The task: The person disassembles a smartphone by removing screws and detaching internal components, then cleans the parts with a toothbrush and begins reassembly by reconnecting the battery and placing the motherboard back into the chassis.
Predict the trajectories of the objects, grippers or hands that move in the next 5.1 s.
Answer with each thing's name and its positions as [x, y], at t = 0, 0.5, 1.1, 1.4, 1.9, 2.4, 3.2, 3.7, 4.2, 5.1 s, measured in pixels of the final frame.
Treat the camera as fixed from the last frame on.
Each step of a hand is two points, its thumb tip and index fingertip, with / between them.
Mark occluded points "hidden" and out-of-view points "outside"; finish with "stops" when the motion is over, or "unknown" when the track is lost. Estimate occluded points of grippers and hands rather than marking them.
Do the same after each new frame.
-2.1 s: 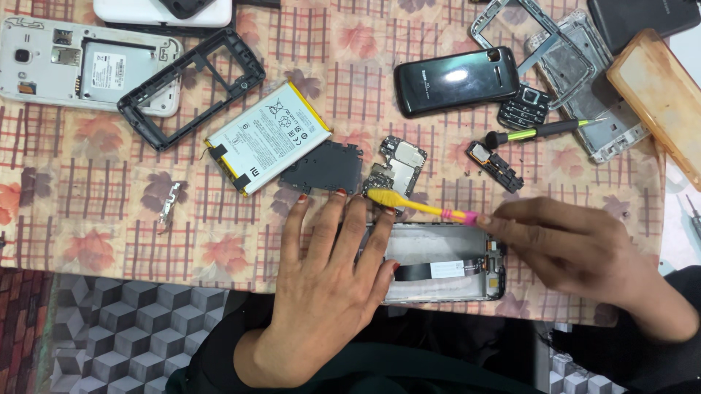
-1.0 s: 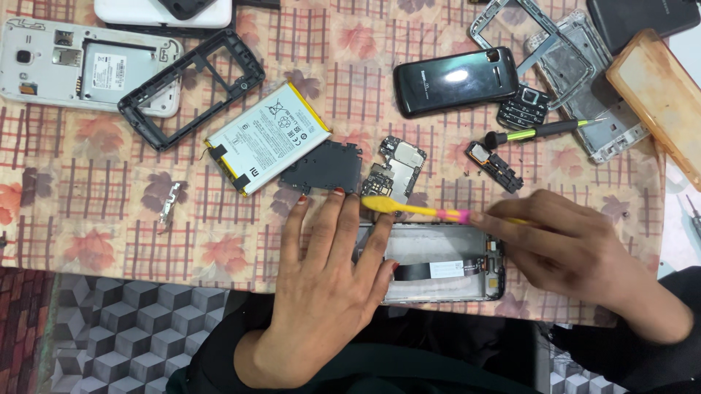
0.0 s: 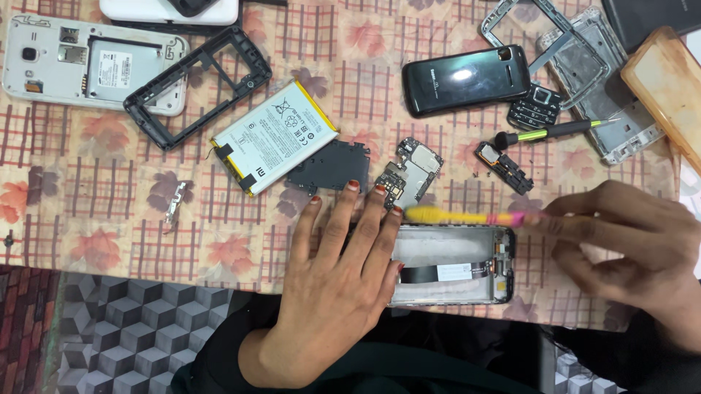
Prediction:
yellow and pink toothbrush: [513, 219] [504, 178] [497, 177] [490, 182] [510, 164] [528, 173] [470, 161] [567, 143] [476, 175] [531, 179]
phone motherboard with silver shields: [409, 175] [407, 177] [407, 179] [408, 180] [408, 178] [406, 177] [405, 175] [455, 164] [432, 176] [431, 175]
left hand: [396, 265]/[390, 213] [394, 266]/[390, 211] [402, 270]/[394, 218] [403, 269]/[393, 217] [402, 269]/[391, 217] [401, 269]/[391, 214] [407, 264]/[385, 209] [407, 269]/[390, 216] stops
right hand: [561, 232]/[551, 217] [550, 207]/[536, 189] [542, 211]/[520, 190] [554, 219]/[516, 188] [556, 209]/[527, 184] [574, 205]/[549, 184] [454, 212]/[476, 172] [444, 180]/[484, 161] [543, 196]/[529, 179] [574, 192]/[540, 173]

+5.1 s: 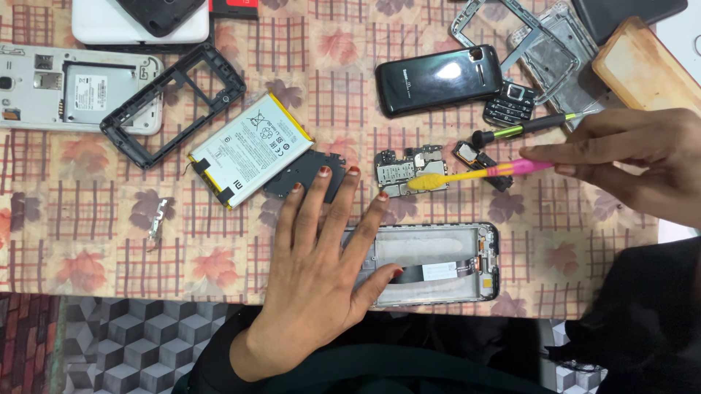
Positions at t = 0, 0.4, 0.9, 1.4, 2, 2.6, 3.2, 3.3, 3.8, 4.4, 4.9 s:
yellow and pink toothbrush: [515, 167] [507, 170] [491, 172] [464, 170] [484, 162] [452, 168] [449, 180] [469, 177] [509, 188] [520, 156] [545, 175]
phone motherboard with silver shields: [411, 171] [411, 171] [410, 170] [407, 168] [405, 172] [404, 172] [417, 195] [416, 193] [412, 182] [403, 168] [403, 168]
left hand: [397, 268]/[378, 200] [391, 263]/[380, 200] [387, 261]/[379, 199] [391, 265]/[377, 202] [406, 290]/[389, 205] [407, 289]/[387, 206] [410, 300]/[394, 209] [412, 302]/[392, 209] [414, 303]/[381, 212] [413, 300]/[380, 206] [412, 296]/[382, 207]
right hand: [558, 178]/[523, 161] [549, 185]/[515, 163] [539, 190]/[507, 166] [524, 185]/[492, 160] [537, 179]/[505, 153] [506, 185]/[479, 158] [509, 197]/[479, 170] [526, 193]/[498, 171] [565, 187]/[530, 173] [561, 170]/[537, 155] [591, 178]/[555, 161]

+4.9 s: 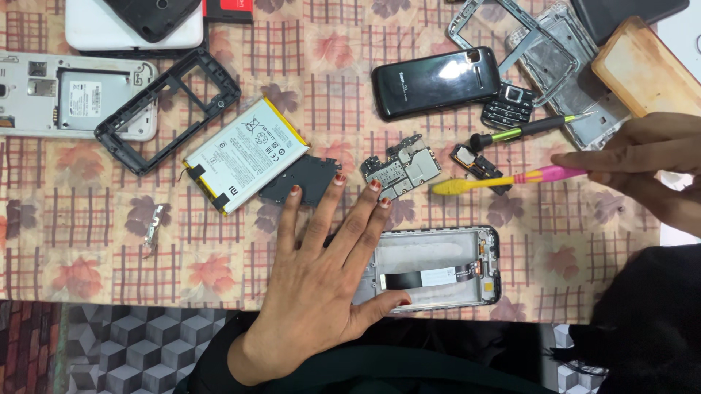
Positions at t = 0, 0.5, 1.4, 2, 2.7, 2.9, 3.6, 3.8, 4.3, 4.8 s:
yellow and pink toothbrush: [545, 174] [493, 140] [472, 168] [481, 156] [446, 222] [429, 174] [430, 149] [421, 156] [453, 226] [485, 174]
phone motherboard with silver shields: [400, 169] [393, 165] [397, 168] [398, 168] [390, 167] [394, 168] [384, 169] [384, 174] [394, 242] [396, 245]
left hand: [410, 298]/[379, 208] [408, 296]/[378, 210] [409, 297]/[376, 209] [409, 297]/[376, 210] [400, 292]/[390, 241] [406, 287]/[379, 225] [367, 319]/[332, 235] [372, 320]/[335, 233] [387, 310]/[345, 221] [374, 273]/[362, 238]
right hand: [592, 176]/[556, 159] [542, 161]/[519, 139] [528, 178]/[497, 165] [538, 172]/[508, 154] [448, 225]/[448, 201] [407, 221]/[428, 164] [394, 219]/[415, 147] [393, 219]/[413, 152] [405, 288]/[417, 207] [430, 231]/[453, 226]

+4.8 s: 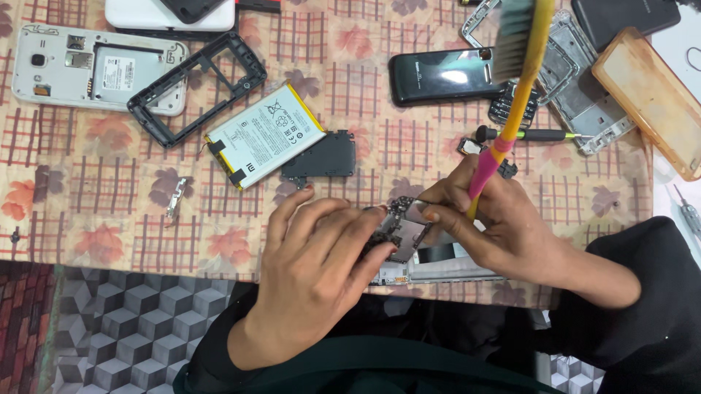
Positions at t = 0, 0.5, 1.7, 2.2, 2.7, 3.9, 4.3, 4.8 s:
yellow and pink toothbrush: [493, 159] [455, 191] [457, 205] [454, 209] [451, 215] [450, 135] [424, 133] [428, 139]
phone motherboard with silver shields: [403, 228] [394, 241] [386, 247] [392, 243] [387, 242] [384, 237] stops
black motherboard cover plate: [322, 155] [322, 155] [322, 155] [322, 155] [322, 155] [322, 155] [321, 155] [315, 183]
left hand: [385, 248]/[376, 213] [373, 258]/[371, 217] [386, 298]/[386, 228] [402, 303]/[415, 242] [387, 295]/[398, 255] [280, 184]/[258, 147] [322, 191]/[309, 158] [339, 219]/[304, 193]
right hand: [438, 213]/[461, 207] [414, 225]/[444, 214] [453, 273]/[451, 237] [437, 271]/[429, 232] [438, 272]/[428, 231] [463, 172]/[466, 158] [469, 183]/[425, 157] [434, 214]/[423, 162]

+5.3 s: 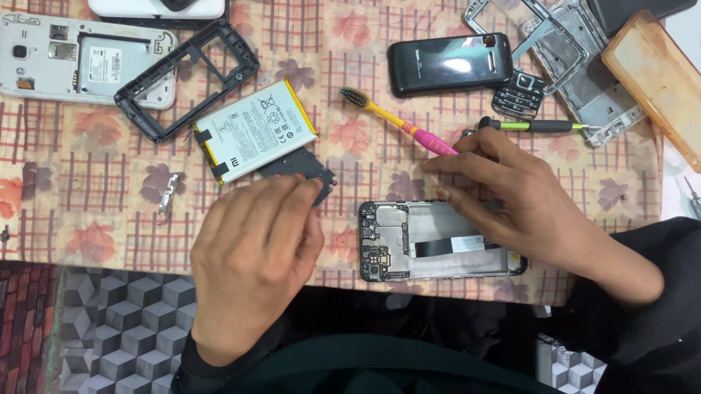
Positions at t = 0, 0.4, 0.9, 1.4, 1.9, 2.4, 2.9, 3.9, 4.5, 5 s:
white Mi battery with yellow edges: [255, 131] [256, 132] [245, 120] [437, 226] [454, 238] [464, 232] [458, 216] stops
black flex cable with white label: [458, 244] [454, 248] [493, 212] [497, 240] [551, 214] [559, 224] [458, 243] [447, 236] [444, 239] hidden
left hand: [308, 208]/[302, 181] [260, 171]/[221, 119] [223, 151]/[217, 127] [402, 255]/[410, 232] [427, 285]/[433, 260] [438, 282]/[454, 267] [375, 235]/[372, 222] [381, 256]/[388, 233] [386, 257]/[383, 236] [386, 258]/[382, 238]
right hand: [448, 198]/[427, 166] [459, 268]/[440, 193] [491, 248]/[488, 227] [491, 268]/[476, 228] [544, 244]/[525, 231] [543, 263]/[527, 249] [502, 242]/[469, 200] [433, 259]/[410, 237] [437, 258]/[410, 242] [438, 258]/[414, 239]

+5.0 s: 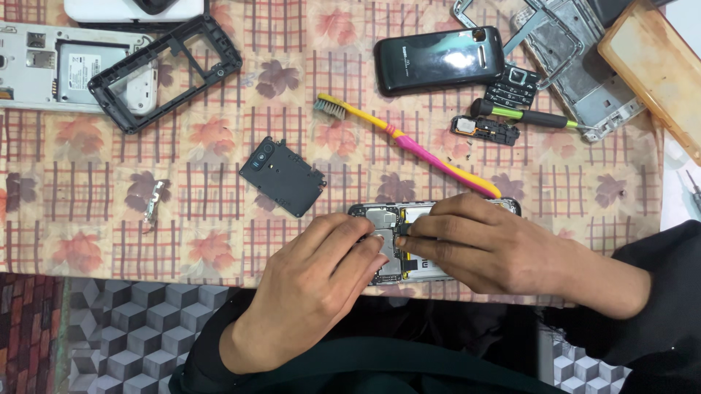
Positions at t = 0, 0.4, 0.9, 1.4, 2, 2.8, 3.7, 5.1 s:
black motherboard cover plate: [283, 177] [283, 177] [283, 177] [283, 177] [283, 177] [283, 177] [283, 177] [273, 161]
open smartphone chassis: [435, 241] [435, 240] [436, 240] [436, 241] [435, 242] [433, 241] [436, 242] [429, 224]
left hand: [379, 260]/[374, 240] [378, 261]/[375, 240] [378, 259]/[374, 240] [378, 261]/[376, 240] [377, 261]/[377, 241] [378, 263]/[376, 240] [379, 265]/[377, 242] [308, 178]/[291, 131]
right hand: [434, 258]/[408, 240] [432, 260]/[403, 237] [420, 271]/[404, 241] [412, 294]/[406, 250] [410, 299]/[413, 263] [417, 277]/[407, 230] [417, 270]/[403, 237] [401, 257]/[395, 211]

